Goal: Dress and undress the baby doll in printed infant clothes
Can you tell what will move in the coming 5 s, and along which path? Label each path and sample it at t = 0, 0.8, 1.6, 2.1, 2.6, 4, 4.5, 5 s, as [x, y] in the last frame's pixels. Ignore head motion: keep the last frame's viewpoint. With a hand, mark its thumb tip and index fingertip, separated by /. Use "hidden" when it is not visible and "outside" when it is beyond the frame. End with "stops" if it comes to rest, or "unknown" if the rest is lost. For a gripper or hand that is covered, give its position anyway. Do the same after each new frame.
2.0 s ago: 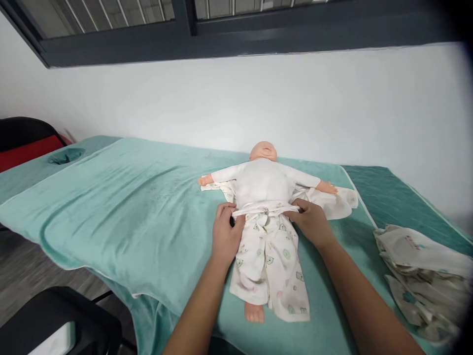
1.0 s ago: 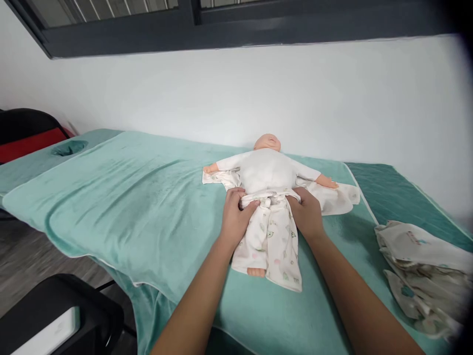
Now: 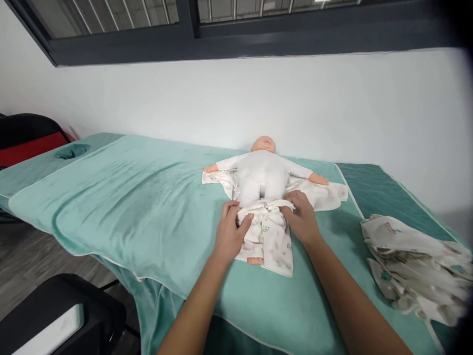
baby doll with white cloth body: [262, 175] [262, 175] [262, 175] [262, 175] [262, 175] [262, 175] [259, 182] [238, 161]
white baby pants with pastel print: [265, 234] [262, 237] [260, 302] [293, 316] [311, 253] [233, 267] [199, 222] [199, 222]
left hand: [250, 214]/[247, 216] [247, 222]/[246, 223] [250, 274]/[247, 274] [297, 341]/[258, 280] [269, 198]/[207, 177] [212, 235]/[216, 232] [240, 197]/[235, 186] [231, 162]/[241, 169]
right hand: [283, 205]/[285, 211] [268, 267]/[278, 224] [302, 321]/[282, 277] unknown

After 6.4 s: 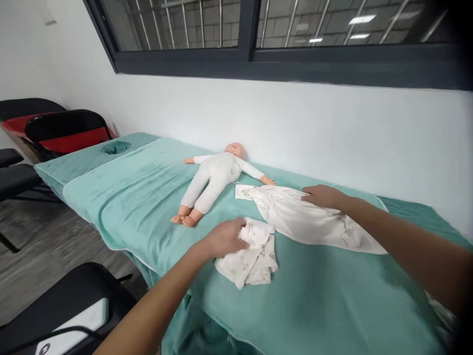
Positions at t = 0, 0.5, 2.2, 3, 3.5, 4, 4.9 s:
white baby pants with pastel print: [250, 254] [361, 304] [20, 343] outside [69, 350] stops
white baby shirt with pastel print: [307, 217] [402, 299] [47, 346] [61, 333] [85, 312] stops
white baby shirt with teal print: [443, 316] [443, 316] [443, 316] [443, 316] [443, 316] [443, 316] [368, 293]
white baby pants with teal print: outside outside outside outside outside outside [332, 244]
left hand: [252, 245]/[249, 230] [327, 245]/[328, 239] outside outside/[103, 343] unknown
right hand: [301, 197]/[305, 199] [385, 264]/[351, 258] [342, 314]/[329, 283] unknown

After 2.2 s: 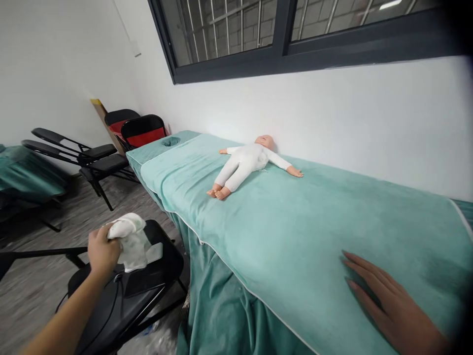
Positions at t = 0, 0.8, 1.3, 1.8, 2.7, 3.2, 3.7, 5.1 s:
white baby pants with pastel print: [129, 239] [131, 258] [150, 247] stops
white baby shirt with pastel print: [135, 252] [141, 249] [157, 242] stops
white baby shirt with teal print: outside outside outside outside [368, 272] [386, 272] [404, 263] [404, 263]
white baby pants with teal print: outside outside outside outside [363, 221] [373, 221] [368, 240] [342, 280]
left hand: [117, 235]/[118, 225] [156, 275]/[162, 260] unknown

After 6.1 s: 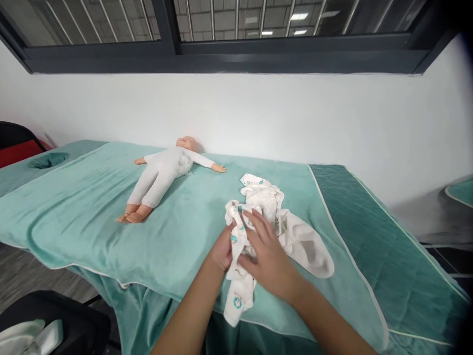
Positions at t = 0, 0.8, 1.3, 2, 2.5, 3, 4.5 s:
white baby shirt with teal print: [285, 227] [285, 227] [285, 227] [285, 227] [285, 227] [284, 227] [263, 208]
white baby pants with teal print: [240, 258] [239, 257] [242, 249] [313, 206] [346, 212] [348, 226] [352, 229]
left hand: [241, 218]/[254, 218] [233, 212]/[236, 208] unknown
right hand: [248, 252]/[238, 231] [245, 282]/[240, 280] [240, 259]/[246, 221] [319, 199]/[322, 196] [347, 207]/[355, 207] [367, 225]/[374, 224] [288, 165]/[282, 165]

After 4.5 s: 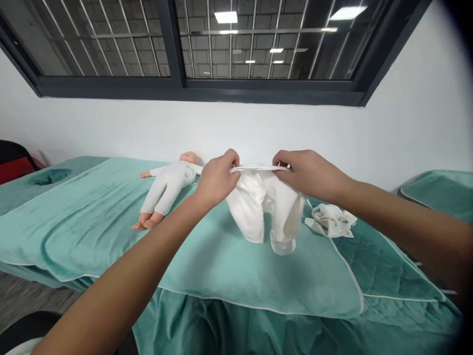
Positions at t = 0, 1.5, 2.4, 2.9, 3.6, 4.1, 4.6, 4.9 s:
white baby shirt with teal print: [265, 202] [251, 223] [248, 221] [249, 215] stops
left hand: [232, 173]/[236, 170] [210, 196]/[205, 191] [237, 201]/[231, 195] [235, 199]/[232, 186] [238, 195]/[232, 187] [237, 194]/[231, 187] [236, 195]/[230, 189] [235, 196]/[228, 190]
right hand: [279, 171]/[275, 171] [282, 203]/[281, 199] [260, 206]/[257, 192] [261, 203]/[259, 190] [253, 197]/[259, 188] [256, 197]/[259, 191] stops

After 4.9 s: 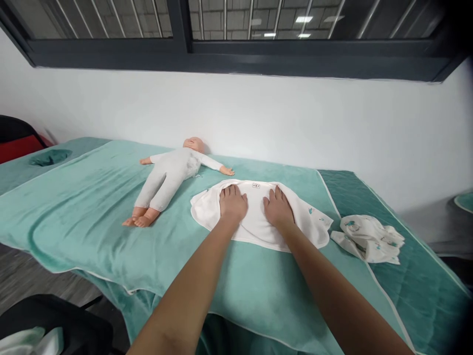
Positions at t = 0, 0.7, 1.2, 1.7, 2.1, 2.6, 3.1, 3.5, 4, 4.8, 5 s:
white baby shirt with teal print: [256, 214] [257, 213] [258, 216] [257, 217] [265, 217] [268, 216] [268, 216] [270, 217] [272, 216] stops
left hand: [244, 194]/[236, 186] [210, 225]/[198, 219] [214, 228]/[210, 216] [203, 236]/[208, 223] [226, 250]/[236, 242] [190, 202]/[197, 187] [207, 209]/[207, 206] [234, 236]/[242, 226] [253, 246]/[253, 229] [243, 243]/[253, 225] [244, 243]/[252, 224]
right hand: [267, 198]/[272, 190] [261, 244]/[259, 227] [227, 236]/[228, 239] [230, 222]/[225, 222] [236, 209]/[234, 195] [228, 209]/[222, 202] [238, 204]/[233, 200] [242, 197]/[240, 196] [241, 198]/[247, 189] [246, 189]/[243, 191] [244, 188]/[236, 191]

